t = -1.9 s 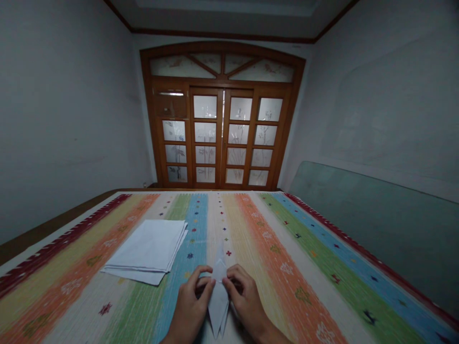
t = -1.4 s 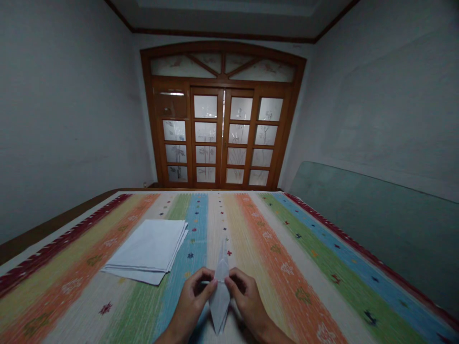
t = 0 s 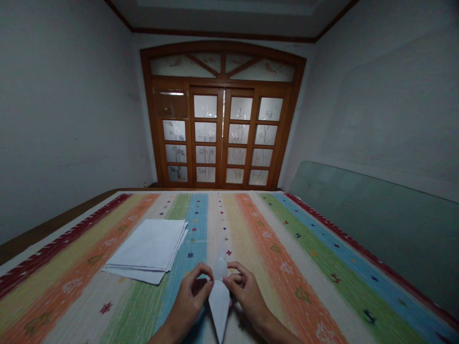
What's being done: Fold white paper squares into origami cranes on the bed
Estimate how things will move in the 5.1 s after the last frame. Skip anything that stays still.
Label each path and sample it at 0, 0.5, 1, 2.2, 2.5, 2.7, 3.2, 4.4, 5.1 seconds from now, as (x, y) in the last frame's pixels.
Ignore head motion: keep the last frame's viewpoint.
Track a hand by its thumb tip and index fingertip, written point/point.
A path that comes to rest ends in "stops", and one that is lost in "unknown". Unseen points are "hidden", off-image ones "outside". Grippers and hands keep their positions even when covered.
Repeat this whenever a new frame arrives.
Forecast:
white paper origami crane: (219, 289) (221, 287) (220, 284) (218, 290) (218, 289) (220, 290) (218, 294) (220, 297) (222, 299)
left hand: (217, 280)/(214, 284) (217, 292)/(221, 280) (217, 284)/(219, 277) (217, 278)/(210, 273) (218, 277)/(211, 271) (219, 281)/(216, 274) (220, 279)/(219, 287) (220, 280)/(226, 275) (216, 282)/(221, 285)
right hand: (222, 277)/(222, 271) (225, 274)/(225, 278) (229, 282)/(221, 276) (220, 279)/(227, 270) (219, 279)/(223, 265) (221, 279)/(225, 267) (221, 279)/(219, 288) (222, 278)/(219, 279) (222, 277)/(226, 283)

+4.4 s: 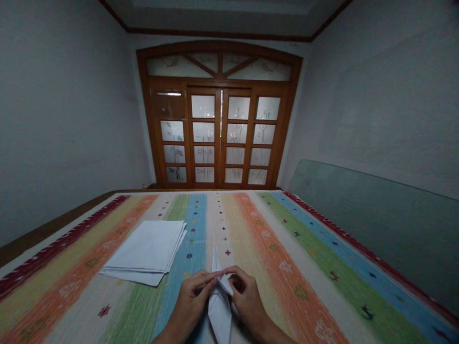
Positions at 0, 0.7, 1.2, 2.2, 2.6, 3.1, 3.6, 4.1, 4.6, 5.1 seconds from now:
white paper origami crane: (219, 297) (221, 299) (222, 300) (218, 302) (221, 303) (218, 304) (217, 306) (215, 303) (218, 290) (210, 277)
left hand: (219, 280)/(225, 275) (215, 283)/(220, 285) (217, 288)/(221, 291) (206, 293)/(216, 294) (212, 296)/(217, 297) (215, 288)/(215, 292) (220, 288)/(223, 289) (217, 282)/(214, 290) (214, 277)/(212, 282) (216, 278)/(207, 284)
right hand: (221, 278)/(218, 279) (221, 277)/(225, 283) (221, 283)/(224, 285) (218, 292)/(213, 292) (218, 287)/(213, 291) (221, 289)/(214, 289) (223, 290)/(221, 293) (222, 295)/(218, 295) (222, 290)/(219, 279) (221, 303)/(209, 291)

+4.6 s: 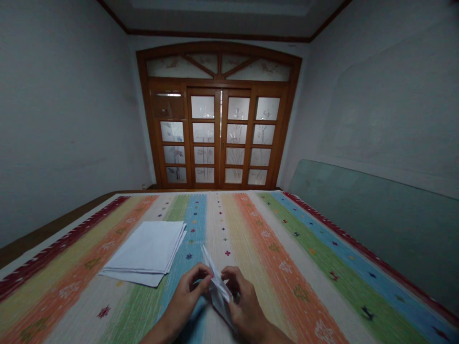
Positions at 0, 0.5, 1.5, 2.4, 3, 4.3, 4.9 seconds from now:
white paper origami crane: (218, 290) (210, 278) (210, 284) (217, 289) (216, 290) (212, 281) (212, 282)
left hand: (214, 277)/(212, 283) (216, 278)/(207, 284) (213, 280)/(207, 279) (223, 300)/(215, 291) (224, 302)/(217, 291) (217, 283)/(207, 280) (216, 284)/(205, 283)
right hand: (221, 291)/(219, 279) (221, 303)/(209, 292) (232, 305)/(214, 296) (233, 287)/(221, 278) (232, 283)/(223, 285) (221, 286)/(217, 283) (217, 289)/(217, 279)

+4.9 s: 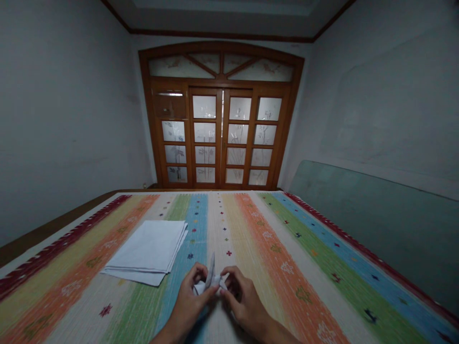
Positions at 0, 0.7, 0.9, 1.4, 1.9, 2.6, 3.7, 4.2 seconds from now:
white paper origami crane: (213, 282) (220, 285) (220, 284) (221, 285) (220, 290) (220, 291) (221, 288) (219, 286)
left hand: (218, 285)/(206, 283) (220, 292)/(219, 285) (218, 296)/(221, 279) (211, 291)/(222, 281) (207, 288)/(217, 287) (207, 288)/(214, 289) (215, 283)/(219, 290) (213, 278)/(218, 281)
right hand: (219, 290)/(218, 279) (222, 278)/(223, 278) (225, 274)/(226, 275) (223, 276)/(221, 280) (221, 282)/(221, 288) stops

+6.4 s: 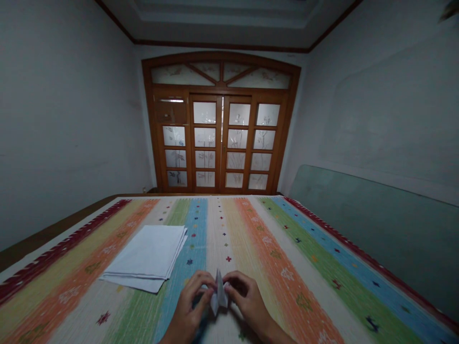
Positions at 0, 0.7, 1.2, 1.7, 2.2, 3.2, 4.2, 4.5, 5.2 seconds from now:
white paper origami crane: (219, 295) (219, 301) (220, 303) (222, 304) (221, 305) (221, 305) (218, 307) (218, 302) (218, 298)
left hand: (214, 289)/(218, 293) (216, 291)/(221, 288) (211, 293)/(213, 279) (209, 298)/(216, 291) (204, 300)/(215, 298) (211, 299)/(218, 291) (211, 291)/(213, 290) (216, 289)/(215, 278) (222, 294)/(220, 292)
right hand: (222, 286)/(221, 286) (220, 296)/(218, 287) (221, 297)/(215, 290) (218, 296)/(214, 295) (218, 295)/(214, 295) (219, 294)/(215, 295) (219, 299)/(215, 296) (217, 295)/(216, 294) (221, 294)/(217, 281)

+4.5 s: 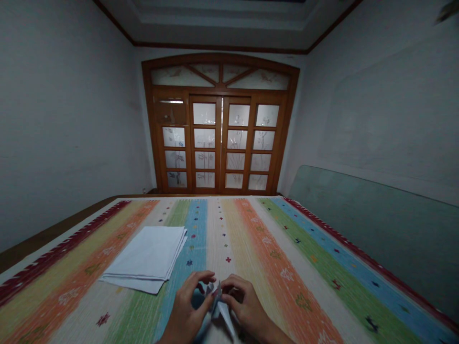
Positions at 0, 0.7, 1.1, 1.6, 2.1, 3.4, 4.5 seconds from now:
left hand: (216, 290)/(215, 279) (222, 294)/(220, 292) (224, 296)/(223, 301) (222, 296)/(221, 299) (223, 298)/(222, 293) (221, 290)/(218, 296) (218, 285)/(219, 289)
right hand: (217, 295)/(216, 294) (221, 294)/(217, 281) (222, 290)/(223, 298) (220, 290)/(226, 294) (221, 294)/(223, 287) (217, 297)/(218, 297) (220, 294)/(217, 302)

